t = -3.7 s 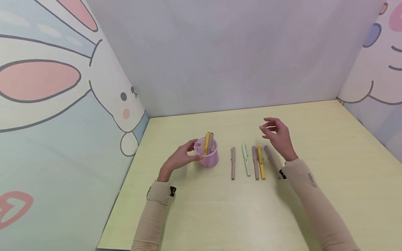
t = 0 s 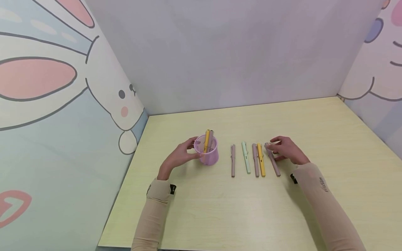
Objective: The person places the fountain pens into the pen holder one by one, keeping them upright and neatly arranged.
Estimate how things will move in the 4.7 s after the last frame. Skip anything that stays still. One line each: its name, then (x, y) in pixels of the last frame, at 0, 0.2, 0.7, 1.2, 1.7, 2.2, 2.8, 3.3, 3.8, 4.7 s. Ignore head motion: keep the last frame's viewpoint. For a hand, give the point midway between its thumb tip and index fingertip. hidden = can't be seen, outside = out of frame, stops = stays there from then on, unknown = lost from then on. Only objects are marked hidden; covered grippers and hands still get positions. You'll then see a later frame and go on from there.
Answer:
mauve fountain pen: (273, 160) (273, 160) (272, 159) (272, 159) (272, 160) (273, 160) (273, 159) (273, 157) (271, 154) (266, 146)
right hand: (270, 145) (270, 146) (270, 148) (269, 149) (269, 149) (270, 149) (272, 147) (272, 146) (271, 141) (269, 133)

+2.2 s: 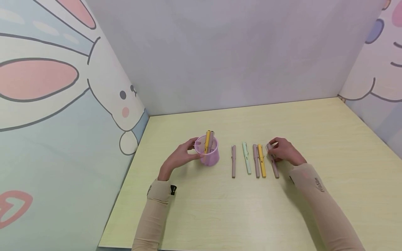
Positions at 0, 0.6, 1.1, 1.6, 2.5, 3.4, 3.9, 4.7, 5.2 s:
mauve fountain pen: (273, 161) (274, 160) (273, 158) (271, 154) (266, 147) (261, 143) (255, 141) (246, 139) (240, 137)
right hand: (271, 150) (272, 148) (273, 146) (272, 142) (270, 133) (264, 129) (259, 127) (249, 125) (244, 124)

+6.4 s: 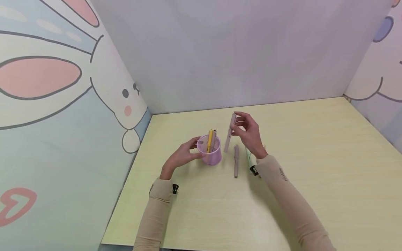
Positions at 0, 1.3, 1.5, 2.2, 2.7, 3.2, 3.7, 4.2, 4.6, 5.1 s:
mauve fountain pen: (230, 132) (222, 130) (221, 132) (218, 138) (214, 143) stops
right hand: (234, 119) (228, 118) (227, 119) (223, 127) (223, 127) (231, 126) (237, 126) (247, 124) (253, 125) (257, 127)

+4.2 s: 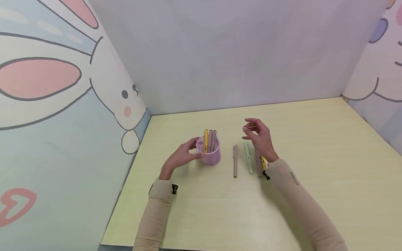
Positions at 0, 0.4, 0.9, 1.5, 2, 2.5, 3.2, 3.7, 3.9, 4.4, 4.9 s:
right hand: (246, 124) (251, 125) (255, 127) (261, 128) (265, 131) (269, 133) (267, 138) (267, 141) (266, 141) stops

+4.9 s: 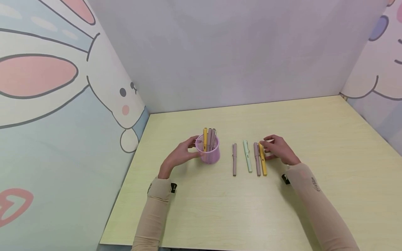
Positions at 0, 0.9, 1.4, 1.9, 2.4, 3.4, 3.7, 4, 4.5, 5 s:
yellow fountain pen: (263, 159) (263, 159) (263, 159) (263, 159) (263, 159) (263, 154) (262, 152) (261, 149) (259, 145) (256, 143)
right hand: (264, 142) (262, 147) (262, 147) (262, 148) (262, 148) (264, 142) (264, 139) (264, 136) (263, 132) (260, 129)

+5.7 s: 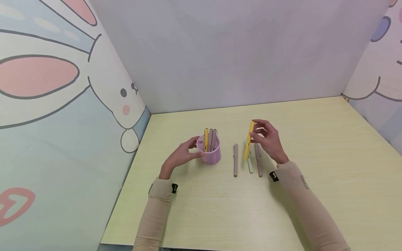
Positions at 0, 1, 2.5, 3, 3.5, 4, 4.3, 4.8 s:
yellow fountain pen: (249, 141) (238, 136) (227, 128) (223, 129) (220, 133) (219, 136) (216, 140) (216, 140)
right hand: (254, 128) (244, 123) (233, 116) (230, 117) (226, 121) (223, 125) (223, 128) (229, 127)

